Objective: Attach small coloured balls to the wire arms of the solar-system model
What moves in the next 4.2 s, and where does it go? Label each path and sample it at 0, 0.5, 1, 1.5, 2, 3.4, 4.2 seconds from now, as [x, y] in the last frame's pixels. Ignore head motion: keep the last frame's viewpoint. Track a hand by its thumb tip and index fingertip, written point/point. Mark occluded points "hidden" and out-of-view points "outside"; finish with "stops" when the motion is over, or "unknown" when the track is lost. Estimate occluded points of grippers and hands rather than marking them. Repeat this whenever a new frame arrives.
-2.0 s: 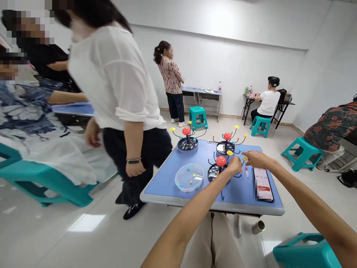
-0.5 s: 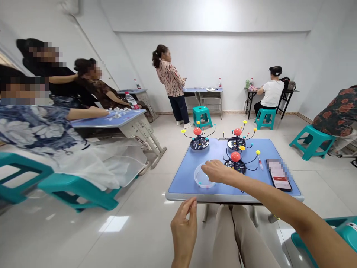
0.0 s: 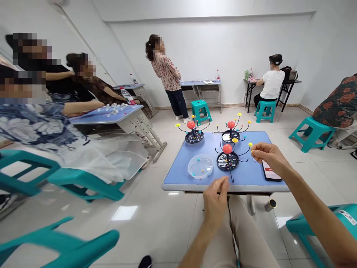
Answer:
small yellow ball: [253, 152] [248, 148] [248, 150] [235, 147] [234, 147] hidden hidden
left hand: [227, 181]/[231, 179] [231, 159]/[234, 156] [235, 159]/[239, 158] [232, 158]/[233, 151] [231, 159]/[233, 151] [227, 165]/[231, 156] [191, 188]/[193, 181]
right hand: [252, 151]/[251, 152] [248, 147]/[246, 149] [247, 150]/[246, 150] [235, 147]/[234, 148] [234, 147]/[232, 149] [221, 144]/[220, 145] [193, 168]/[193, 172]

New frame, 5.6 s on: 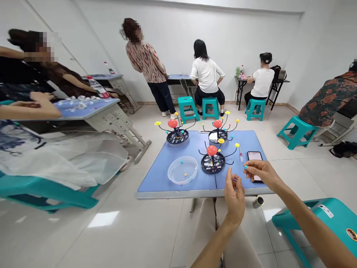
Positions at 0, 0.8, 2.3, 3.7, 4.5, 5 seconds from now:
small teal ball: [245, 167] [233, 159] hidden [227, 161] [229, 159] [229, 159]
left hand: [238, 178]/[231, 167] [232, 165]/[236, 160] [230, 163]/[235, 162] [227, 163]/[229, 158] [176, 186]/[175, 180] [177, 186]/[177, 182]
right hand: [246, 168]/[243, 168] [233, 160]/[233, 160] unknown

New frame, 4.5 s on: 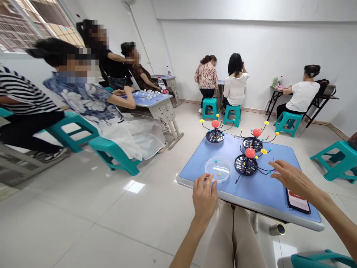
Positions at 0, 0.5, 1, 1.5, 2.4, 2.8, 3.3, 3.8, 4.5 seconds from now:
small teal ball: hidden hidden [228, 166] [248, 175] [246, 179] [243, 179] [241, 179] stops
left hand: [215, 182]/[215, 176] [213, 182]/[213, 178] [221, 185]/[218, 175] [240, 187]/[239, 179] [238, 184]/[240, 180] [239, 186]/[243, 181] [239, 186]/[244, 183] [239, 185]/[244, 184] [238, 186]/[245, 188]
right hand: [272, 171]/[267, 166] [222, 177]/[222, 176] [226, 167]/[226, 169] [250, 176]/[246, 173] [245, 181]/[242, 179] [245, 179]/[240, 177] [242, 179]/[239, 179] [244, 178]/[237, 181] [248, 180]/[243, 187]

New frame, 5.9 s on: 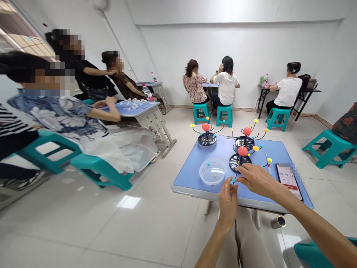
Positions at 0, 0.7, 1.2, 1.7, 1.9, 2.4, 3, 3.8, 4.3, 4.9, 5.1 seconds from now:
small teal ball: [209, 165] [209, 165] [206, 167] [203, 165] [201, 164] [196, 162] [221, 191] [235, 186] [243, 180] [237, 175] [235, 172]
left hand: [236, 185]/[234, 177] [203, 187]/[203, 179] [204, 185]/[204, 178] [203, 186]/[204, 180] [203, 186]/[204, 181] [200, 183]/[200, 176] [221, 190]/[226, 181] [226, 189]/[231, 181] [227, 185]/[233, 178] [231, 180]/[236, 172] [232, 177]/[234, 168]
right hand: [238, 178]/[239, 175] [212, 183]/[213, 179] [214, 167]/[212, 170] [210, 170]/[208, 170] [209, 173]/[206, 173] [204, 164]/[203, 166] [224, 188]/[223, 192] [230, 186]/[227, 191] [231, 183]/[228, 186] [234, 176]/[232, 182] [234, 171]/[233, 176]

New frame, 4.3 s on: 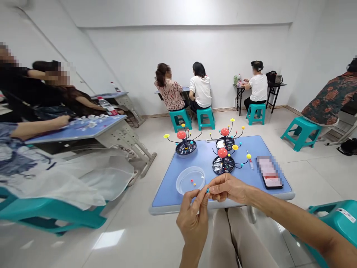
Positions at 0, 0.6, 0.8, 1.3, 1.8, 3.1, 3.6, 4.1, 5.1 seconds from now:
small teal ball: [208, 191] [208, 184] [208, 182] [212, 143] hidden [212, 149] stops
left hand: [206, 195]/[210, 186] [210, 187]/[212, 179] [210, 184]/[211, 174] [210, 155]/[210, 149] [206, 152]/[210, 148] [213, 150]/[217, 148] stops
right hand: [208, 191]/[206, 195] [211, 183]/[211, 189] [210, 178]/[212, 183] [214, 144]/[214, 145] [213, 145]/[212, 146] [215, 147]/[212, 151] [217, 147]/[215, 152] [214, 148]/[213, 149] [214, 148]/[213, 149]

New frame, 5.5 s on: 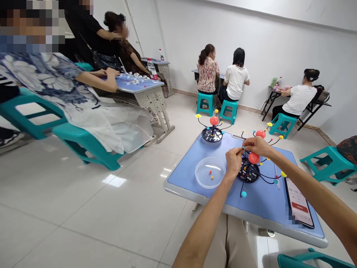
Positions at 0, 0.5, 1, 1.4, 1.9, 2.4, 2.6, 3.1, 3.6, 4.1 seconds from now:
tiny red ball: [210, 173] [210, 173] [210, 173] [210, 173] [210, 173] [210, 173] [210, 173] [210, 173] [228, 168] [258, 161]
left hand: [242, 151]/[247, 149] [242, 151]/[247, 149] [241, 151]/[247, 154] [240, 151]/[247, 153] [240, 152]/[247, 153] [242, 154]/[247, 153] [241, 154]/[244, 150] [193, 178]/[194, 174] [198, 184]/[200, 180] [211, 190]/[211, 182]
right hand: [246, 148]/[243, 149] [247, 148]/[244, 151] [246, 148]/[245, 152] [243, 148]/[246, 152] [244, 149]/[246, 152] [243, 149]/[249, 150] [244, 146]/[249, 147] [215, 169]/[215, 171] [215, 166]/[213, 168] [266, 168]/[260, 171]

